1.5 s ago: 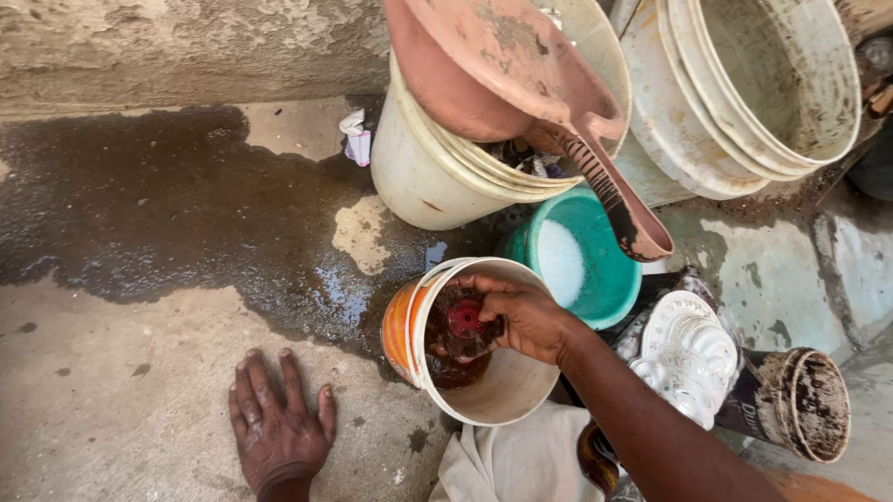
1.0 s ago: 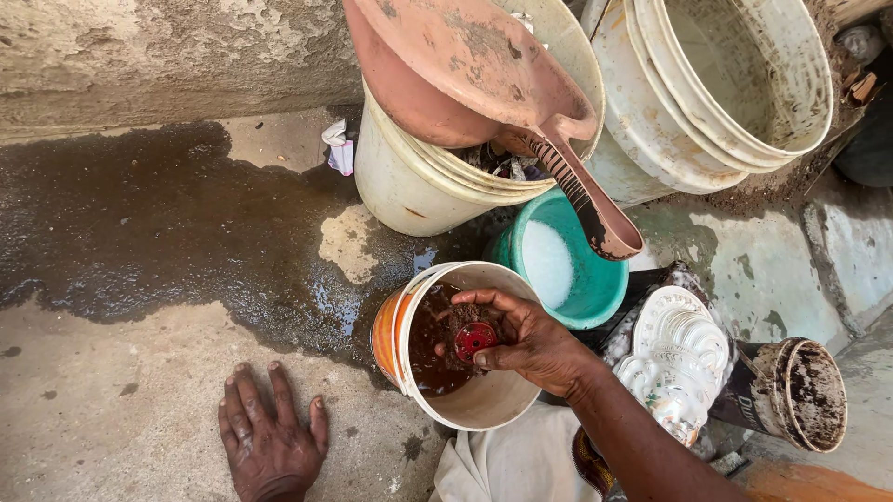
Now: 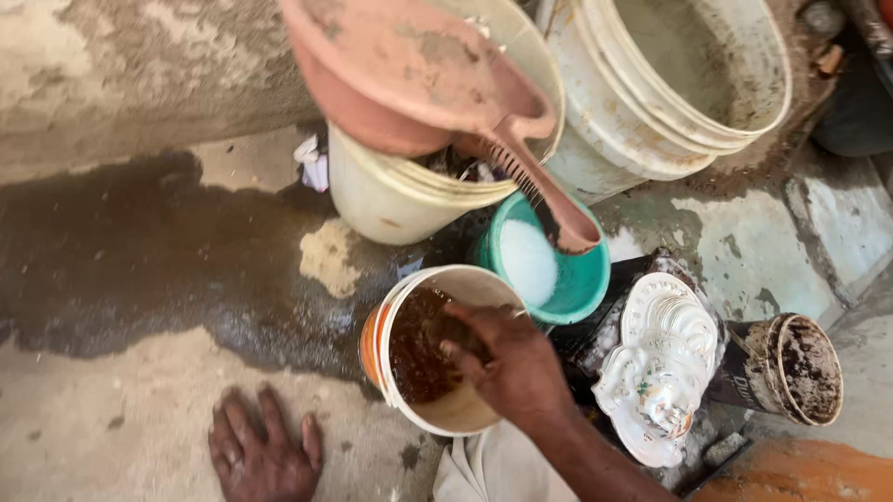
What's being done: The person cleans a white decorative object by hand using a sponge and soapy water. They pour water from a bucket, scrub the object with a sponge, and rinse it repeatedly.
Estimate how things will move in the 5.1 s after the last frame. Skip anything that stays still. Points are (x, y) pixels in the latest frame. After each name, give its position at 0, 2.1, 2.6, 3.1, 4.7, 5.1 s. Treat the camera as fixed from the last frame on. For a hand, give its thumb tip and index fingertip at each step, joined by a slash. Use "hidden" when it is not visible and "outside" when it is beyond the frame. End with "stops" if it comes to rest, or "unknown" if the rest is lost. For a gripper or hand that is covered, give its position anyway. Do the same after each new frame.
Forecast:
red-handled scrub brush: (472, 342) (519, 351) outside (726, 478) (621, 277) (500, 232)
left hand: (308, 404)/(265, 377) (306, 424)/(259, 401) unknown
right hand: (453, 342)/(457, 298) (540, 345)/(523, 336) outside (719, 475)/(732, 470) (622, 295)/(628, 268) (492, 244)/(502, 229)

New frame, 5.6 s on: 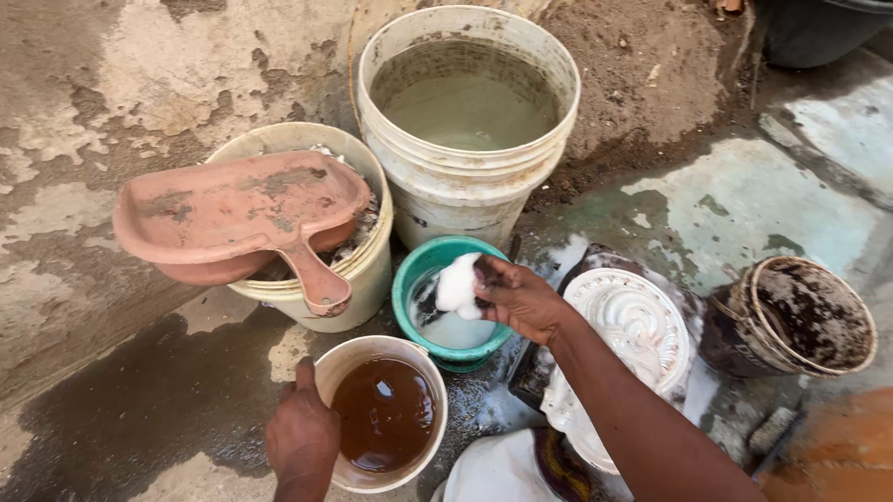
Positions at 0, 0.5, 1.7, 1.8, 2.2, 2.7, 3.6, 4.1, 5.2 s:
red-handled scrub brush: (465, 286) (776, 377) (677, 281) (658, 336) (672, 278) (676, 296) (759, 407) (736, 389) (704, 312)
silvery-white embossed deity plaque: (622, 356) (622, 356) (594, 336) (597, 348) (593, 340) (595, 346) (592, 343) (587, 326) (586, 327)
left hand: (322, 412)/(307, 369) (365, 381)/(327, 337) (637, 302)/(632, 274) (638, 298)/(632, 270) (636, 301)/(632, 272) (635, 301)/(632, 270) (662, 355)/(616, 274) (625, 377)/(654, 296) (640, 357)/(661, 285)
right hand: (479, 287)/(472, 262) (806, 373)/(780, 360) (665, 312)/(684, 301) (661, 321)/(675, 309) (664, 310)/(683, 296) (662, 305)/(674, 292) (787, 390)/(763, 388) (730, 383)/(734, 375) (690, 314)/(699, 309)

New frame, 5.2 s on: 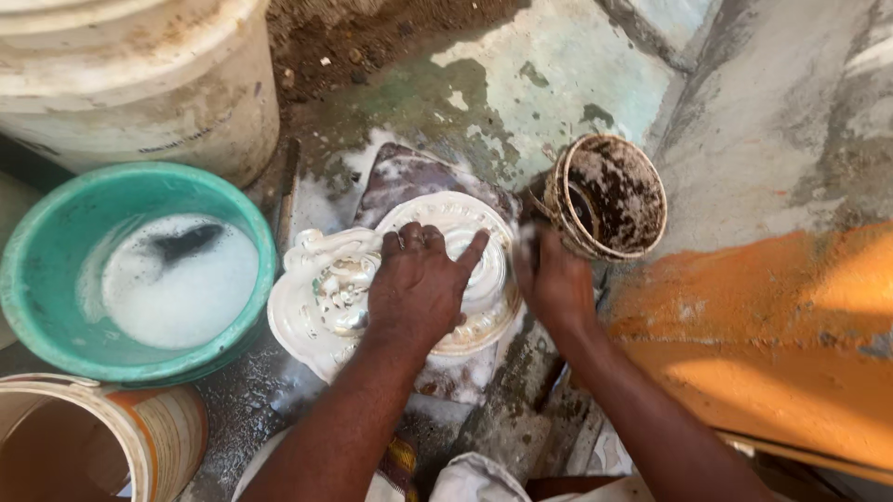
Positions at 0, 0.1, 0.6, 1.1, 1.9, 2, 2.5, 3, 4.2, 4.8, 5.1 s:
red-handled scrub brush: (529, 244) (517, 222) (519, 217) (525, 216) (526, 231) (529, 263) (574, 297) (537, 307) (499, 278) (504, 256) (498, 260)
silvery-white embossed deity plaque: (396, 284) (389, 281) (384, 281) (396, 286) (388, 282) (389, 274) (405, 310) (425, 289) (415, 283) stops
left hand: (455, 321)/(476, 223) (457, 321)/(478, 225) (454, 319)/(475, 229) (453, 316)/(481, 227) (459, 317)/(477, 221) (458, 315)/(475, 215) (430, 358)/(507, 280) (475, 271)/(466, 239) (452, 287)/(445, 232) stops
right hand: (513, 250)/(524, 239) (517, 234)/(525, 231) (519, 246)/(527, 248) (528, 243)/(536, 240) (528, 256)/(535, 255) (526, 257)/(535, 256) (575, 285)/(571, 292) (536, 314)/(549, 304) (486, 283)/(497, 264) (496, 279)/(511, 283) (486, 260)/(494, 260)

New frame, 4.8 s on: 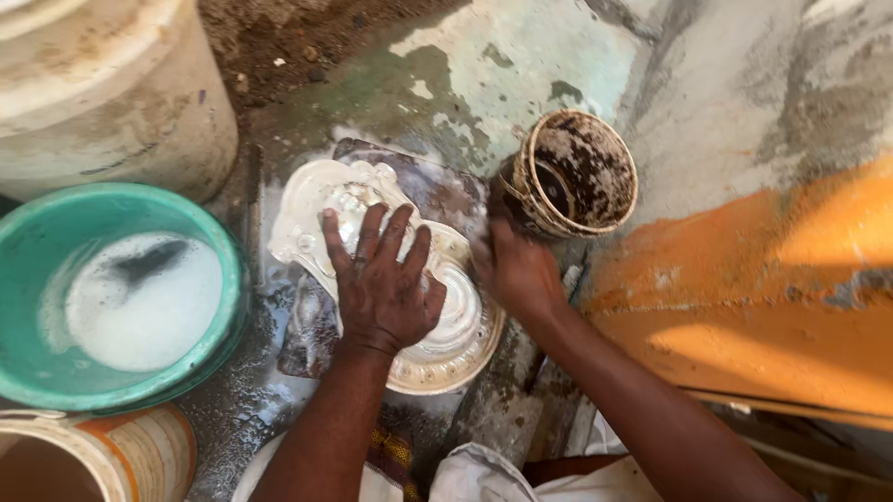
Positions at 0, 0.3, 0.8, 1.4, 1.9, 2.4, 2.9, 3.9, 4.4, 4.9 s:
red-handled scrub brush: (483, 240) (476, 244) (597, 305) (553, 308) (572, 335) (537, 346) (513, 327) (570, 317) (552, 323) (526, 322)
silvery-white embossed deity plaque: (391, 278) (389, 274) (390, 272) (404, 339) (404, 339) (404, 339) (408, 334) (348, 322) (383, 348) (397, 371)
left hand: (428, 280)/(415, 228) (429, 279)/(416, 227) (417, 272)/(412, 224) (186, 354)/(169, 290) outside outside (462, 402)/(499, 331) (230, 346)/(190, 293) (304, 399)/(260, 355) (260, 463)/(237, 420)
right hand: (477, 263)/(493, 266) (464, 245)/(473, 244) (607, 292)/(594, 288) (543, 310)/(554, 292) (548, 339)/(580, 297) (554, 325)/(538, 325) (540, 305)/(516, 309) (605, 297)/(568, 298) (568, 314)/(557, 294) (534, 323)/(547, 267)

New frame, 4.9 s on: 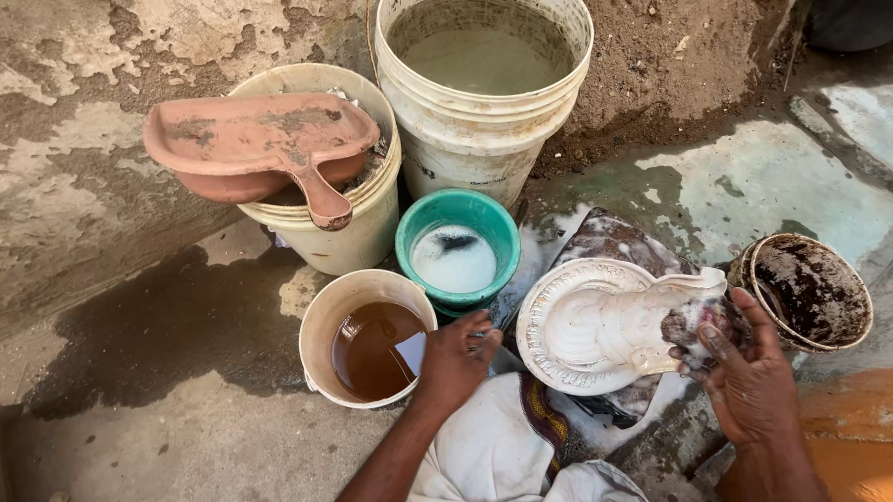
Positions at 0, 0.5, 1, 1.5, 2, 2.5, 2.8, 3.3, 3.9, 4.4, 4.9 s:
red-handled scrub brush: (700, 332) (449, 233) (430, 238) (688, 305) (671, 297) (599, 314) (640, 284) (656, 278) (629, 259) (623, 272) (633, 277)
silvery-white embossed deity plaque: (614, 323) (614, 323) (614, 323) (614, 323) (600, 306) (592, 308) (588, 304) (612, 312) (614, 304) (620, 308) (620, 319)
left hand: (500, 333)/(489, 309) (369, 337)/(355, 317) (366, 337)/(352, 316) (527, 318)/(515, 260) (564, 267)/(585, 230) (564, 272)/(585, 227) (561, 270)/(580, 230) (574, 286)/(588, 238) (565, 310)/(571, 257) (577, 299)/(579, 248) (571, 288)/(586, 249)
right hand: (709, 330)/(730, 298) (463, 241)/(449, 216) (430, 242)/(426, 217) (706, 305)/(700, 296) (658, 309)/(680, 296) (618, 303)/(627, 272) (622, 309)/(632, 284) (643, 296)/(667, 271) (628, 270)/(660, 252) (640, 282)/(641, 257) (630, 291)/(640, 269)

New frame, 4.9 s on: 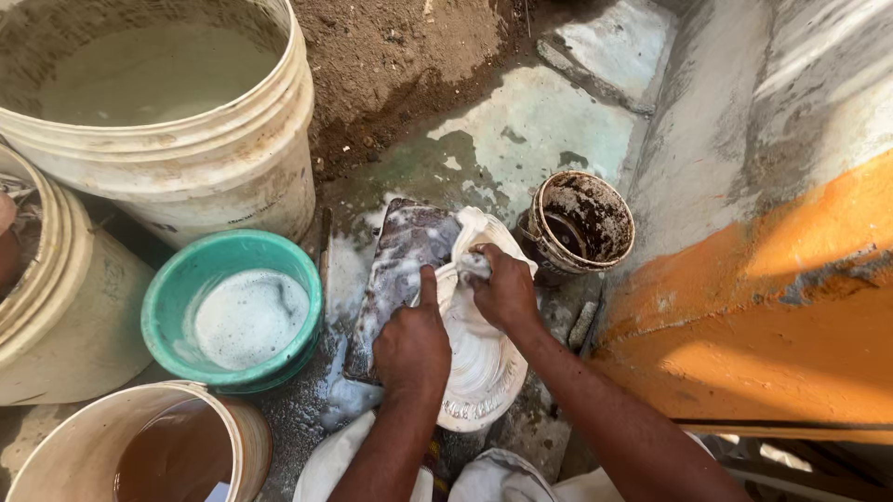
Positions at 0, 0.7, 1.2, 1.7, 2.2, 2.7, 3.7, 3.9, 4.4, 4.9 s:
red-handled scrub brush: (474, 265) (479, 281) (474, 298) (470, 300) (481, 298) (481, 299) (494, 274) (503, 253) (493, 274) (504, 290)
silvery-white embossed deity plaque: (474, 321) (464, 308) (465, 310) (466, 309) (465, 314) (468, 311) (462, 314) (463, 310) stops
left hand: (415, 312)/(415, 261) (415, 304)/(421, 254) (410, 305)/(416, 251) (412, 302)/(422, 252) (414, 303)/(426, 252) (410, 297)/(425, 249) (413, 298)/(431, 249) (414, 296)/(432, 247) (412, 295)/(427, 246) (414, 286)/(432, 239)
right hand: (477, 281)/(477, 255) (493, 291)/(482, 275) (484, 308)/(472, 288) (486, 310)/(474, 287) (507, 309)/(489, 290) (492, 295)/(477, 268) (503, 286)/(486, 263) (496, 271)/(487, 256) (499, 290)/(489, 269) (503, 305)/(487, 277)

